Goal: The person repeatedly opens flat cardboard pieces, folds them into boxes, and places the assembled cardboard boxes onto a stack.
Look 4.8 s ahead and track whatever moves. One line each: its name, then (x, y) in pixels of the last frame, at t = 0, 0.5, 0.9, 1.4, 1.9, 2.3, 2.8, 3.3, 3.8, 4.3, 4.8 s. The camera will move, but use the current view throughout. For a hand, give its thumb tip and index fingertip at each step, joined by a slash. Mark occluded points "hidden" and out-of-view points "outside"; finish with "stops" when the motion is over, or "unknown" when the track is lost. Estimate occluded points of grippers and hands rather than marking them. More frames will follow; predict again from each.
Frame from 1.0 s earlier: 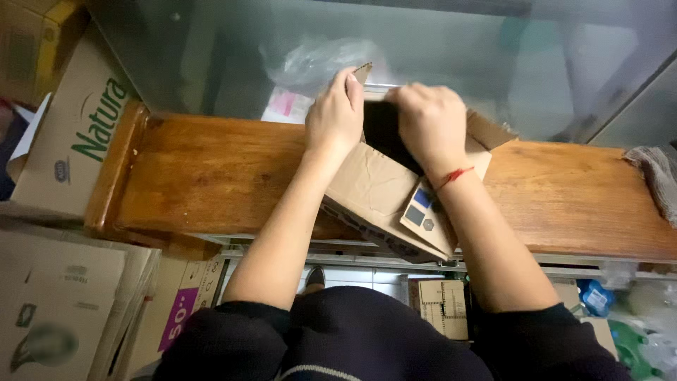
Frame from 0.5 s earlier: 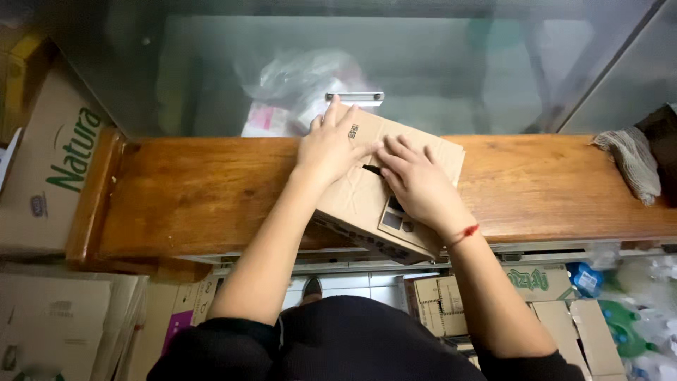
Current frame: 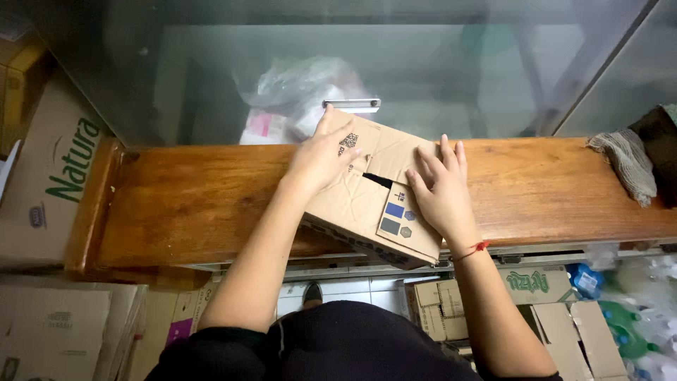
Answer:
small brown cardboard box with QR code: (379, 188) (377, 185) (376, 186) (377, 184) (399, 192) (442, 206) (550, 295) (580, 365) (478, 320) (457, 326) (467, 309)
left hand: (359, 152)/(355, 124) (357, 153)/(356, 127) (356, 155)/(356, 129) (339, 159)/(326, 129) (364, 164)/(356, 133) (406, 173)/(405, 141) (532, 246)/(546, 209) (565, 318)/(596, 285) (514, 316)/(513, 314) (489, 331)/(493, 336) (444, 317)/(459, 313)
right hand: (411, 174)/(418, 151) (416, 170)/(425, 143) (415, 168)/(418, 145) (431, 186)/(476, 155) (457, 213)/(488, 190) (497, 235)/(529, 220) (589, 354)/(623, 359) outside (456, 350)/(455, 347) (429, 339)/(424, 339) (445, 320)/(434, 319)

